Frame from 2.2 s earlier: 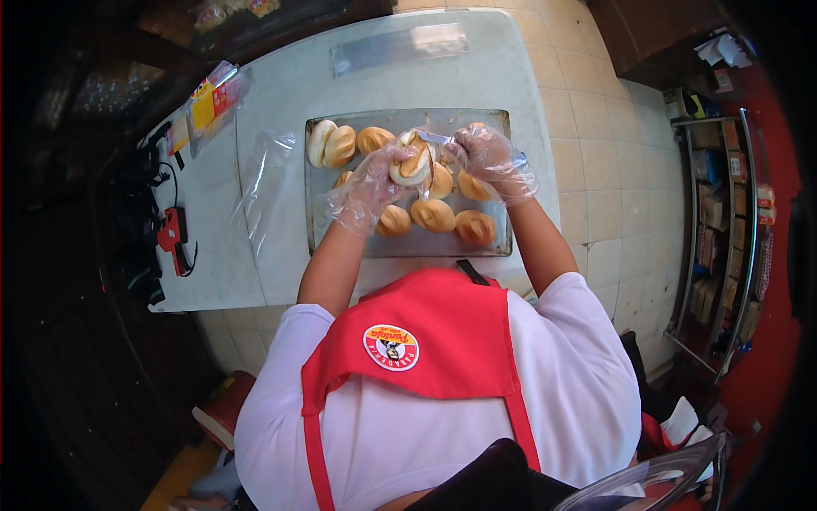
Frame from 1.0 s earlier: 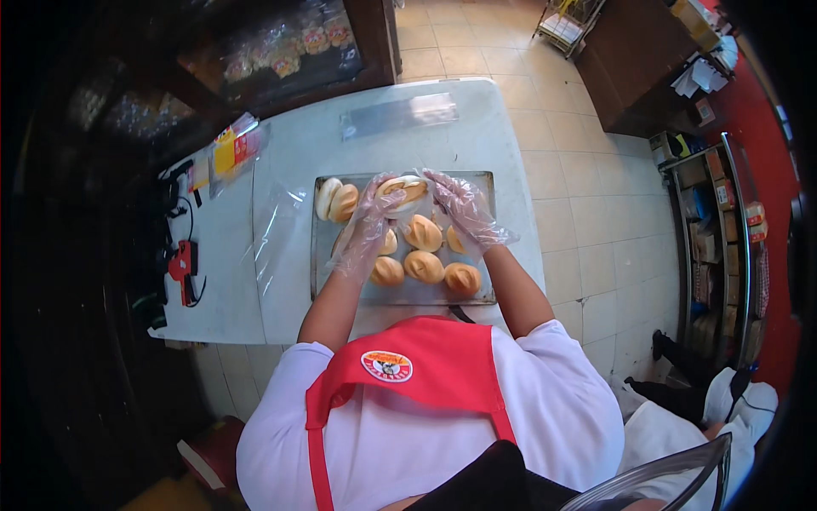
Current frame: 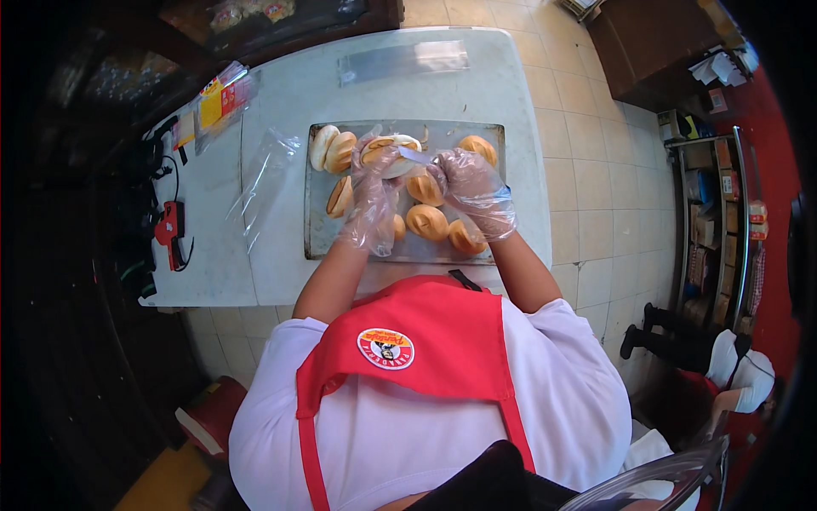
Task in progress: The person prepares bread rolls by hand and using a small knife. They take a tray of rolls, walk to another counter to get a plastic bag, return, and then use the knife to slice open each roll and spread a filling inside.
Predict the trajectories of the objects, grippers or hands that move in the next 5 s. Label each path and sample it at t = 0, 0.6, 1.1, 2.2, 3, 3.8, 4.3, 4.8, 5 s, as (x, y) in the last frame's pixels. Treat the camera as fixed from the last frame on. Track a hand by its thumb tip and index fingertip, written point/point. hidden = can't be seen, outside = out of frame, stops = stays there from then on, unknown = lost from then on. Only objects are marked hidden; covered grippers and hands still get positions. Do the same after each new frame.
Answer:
small blue-handled knife: (434, 164) (452, 166) (422, 152) (424, 168) (444, 162) (463, 159) (464, 161) (463, 165) (453, 169)
oval bread roll: (391, 155) (383, 153) (378, 148) (395, 158) (401, 160) (309, 229) (322, 231) stops
oval bread roll: (340, 195) (340, 195) (340, 195) (340, 195) (340, 195) (340, 195) (340, 195) (350, 212) (351, 207)
left hand: (395, 150)/(373, 135) (389, 149)/(379, 135) (360, 143)/(384, 135) (374, 145)/(400, 141) (387, 147)/(411, 147) (319, 225)/(309, 222) (321, 203)/(311, 193) (366, 191)/(355, 173) (369, 203)/(363, 173)
right hand: (434, 168)/(446, 168) (451, 169)/(454, 164) (428, 168)/(420, 151) (429, 173)/(443, 172) (446, 168)/(460, 169) (459, 153)/(465, 159) (455, 152)/(463, 161) (456, 158)/(460, 165) (451, 162)/(454, 165)

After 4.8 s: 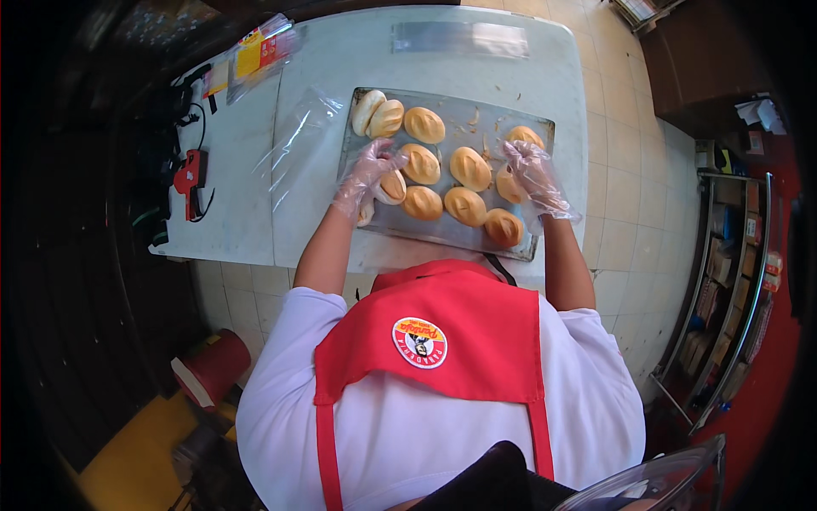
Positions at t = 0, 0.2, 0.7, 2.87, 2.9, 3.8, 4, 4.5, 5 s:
small blue-handled knife: (511, 155) (501, 157) (461, 147) (475, 172) (479, 171) (483, 170) (496, 161) (487, 159) (489, 159)
oval bread roll: (388, 184) (391, 180) (432, 141) (451, 147) (450, 147) (465, 164) (464, 166) (461, 166) (468, 170)
left hand: (406, 165)/(395, 144) (408, 177)/(404, 146) (417, 125)/(423, 113) (431, 124)/(435, 113) (430, 125)/(434, 113) (449, 134)/(460, 129) (450, 135)/(465, 133) (453, 136)/(467, 136) (461, 151)/(471, 148)
right hand: (506, 146)/(508, 154) (500, 149)/(501, 153) (458, 155)/(452, 140) (471, 180)/(484, 177) (474, 180)/(487, 177) (485, 173)/(501, 173) (493, 168)/(506, 168) (486, 164)/(501, 164) (487, 163)/(498, 167)

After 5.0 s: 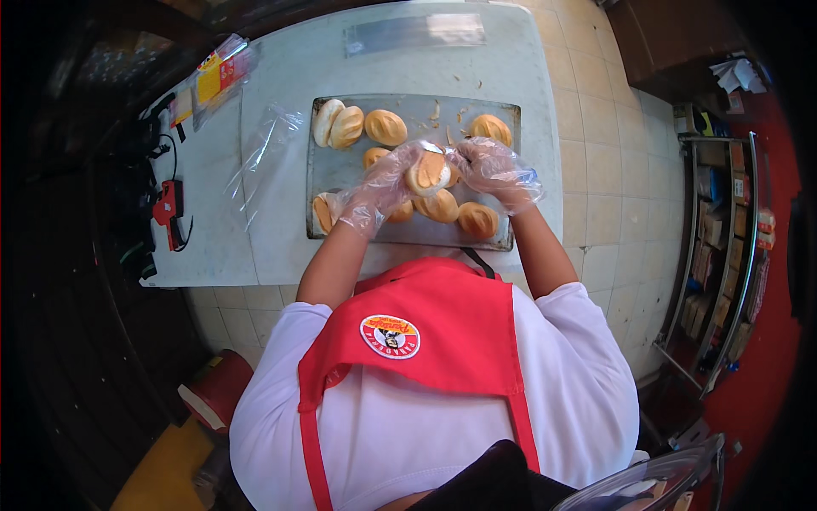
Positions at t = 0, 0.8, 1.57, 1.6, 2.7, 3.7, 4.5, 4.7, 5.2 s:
small blue-handled knife: (453, 153) (454, 142) (434, 127) (438, 128) (434, 171) (424, 158) (445, 159) (433, 159) (464, 146)
oval bread roll: (428, 170) (419, 147) (403, 141) (402, 142) (400, 152) (397, 144) (403, 147) (411, 146) (420, 142)
left hand: (422, 150)/(434, 144) (418, 136)/(415, 120) (383, 122)/(389, 111) (382, 122)/(390, 110) (396, 130)/(393, 114) (382, 127)/(394, 115) (389, 129)/(397, 114) (397, 126)/(405, 114) (413, 122)/(422, 116)
right hand: (451, 158)/(464, 160) (451, 129)/(436, 139) (430, 143)/(426, 126) (432, 143)/(428, 125) (432, 180)/(442, 170) (425, 170)/(422, 157) (439, 168)/(451, 167) (439, 165)/(451, 163) (463, 146)/(474, 151)

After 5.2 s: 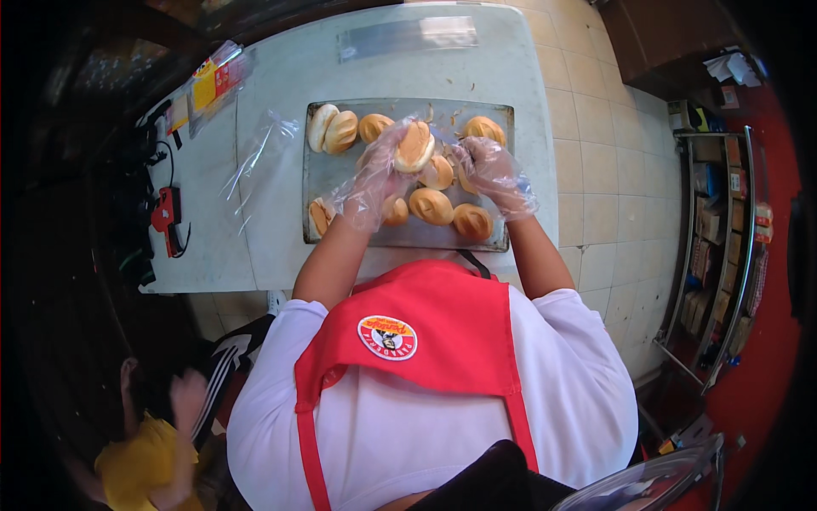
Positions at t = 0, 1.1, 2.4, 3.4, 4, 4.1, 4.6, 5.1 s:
small blue-handled knife: (457, 148) (484, 152) (449, 167) (493, 155) (478, 153) (478, 149) (438, 171) (441, 167)
oval bread roll: (412, 146) (335, 176) stops
oval bread roll: (393, 210) (393, 210) (391, 148) (349, 210) stops
oval bread roll: hidden (382, 169) hidden (388, 171) (387, 152) (377, 149) (389, 156) (407, 146)
left hand: (405, 126)/(414, 120) (309, 174)/(301, 157) (356, 136)/(391, 128) (379, 176)/(402, 164) (390, 166)/(397, 138) (369, 145)/(391, 123) (361, 136)/(386, 129) (383, 129)/(400, 121)
right hand: (456, 148)/(467, 153) (474, 142)/(480, 150) (455, 172)/(449, 176) (494, 157)/(486, 161) (480, 153)/(475, 164) (479, 152)/(473, 164) (440, 175)/(448, 172) (437, 172)/(453, 172)

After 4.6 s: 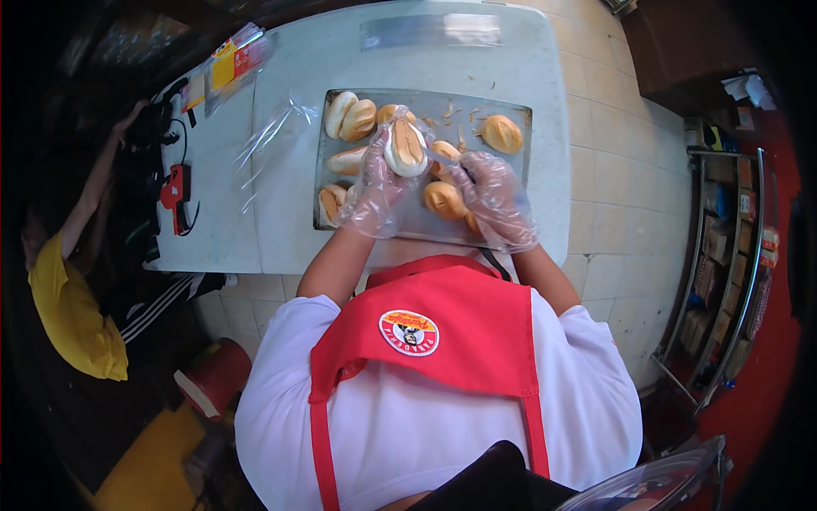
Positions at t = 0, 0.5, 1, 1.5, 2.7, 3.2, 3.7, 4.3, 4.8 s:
small blue-handled knife: (454, 165) (458, 161) (463, 158) (472, 153) (482, 144) (539, 159) (494, 153) (466, 153) (453, 161)
oval bread roll: (406, 147) (425, 139) (432, 143) (439, 151) (445, 162) (434, 150) (441, 131) (433, 124) (428, 130)
left hand: (380, 125)/(405, 120) (403, 120)/(420, 114) (408, 119)/(430, 113) (426, 124)/(444, 120) (433, 135)/(453, 135) (448, 157)/(446, 130) (457, 146)/(454, 124) (405, 105)/(427, 100) (408, 112)/(424, 107)
right hand: (457, 169)/(464, 167) (454, 166)/(470, 167) (462, 163)/(480, 164) (466, 158)/(487, 158) (476, 147)/(490, 152) (502, 149)/(520, 149) (496, 116)/(477, 119) (474, 119)/(448, 121) (450, 166)/(463, 164)

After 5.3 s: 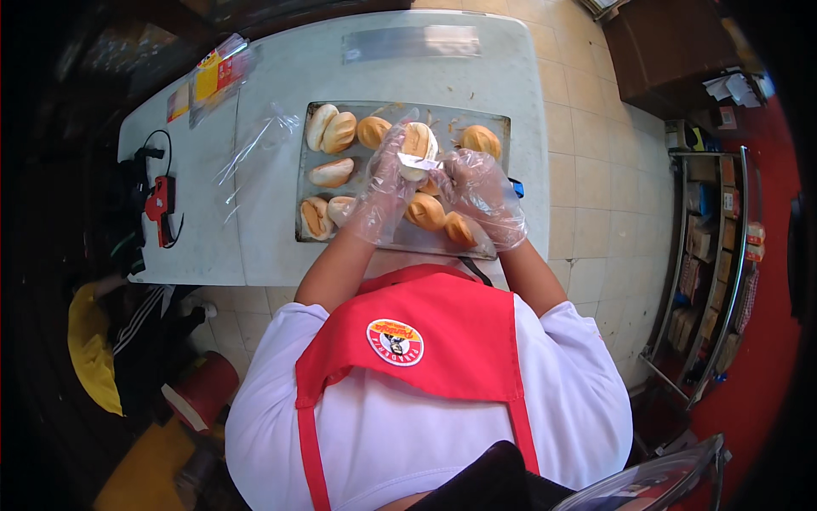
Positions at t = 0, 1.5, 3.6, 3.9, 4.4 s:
small blue-handled knife: (440, 166) (482, 157) (489, 155) (501, 158) (497, 167)
oval bread roll: (416, 149) (334, 162) (325, 164) stops
left hand: (402, 129)/(413, 119) (347, 167)/(334, 141) (329, 167)/(310, 149) (404, 173)/(418, 157) (422, 180)/(447, 170)
right hand: (437, 170)/(458, 172) (476, 153)/(489, 163) (484, 149)/(486, 153) (499, 155)/(498, 157) (494, 163)/(495, 167)

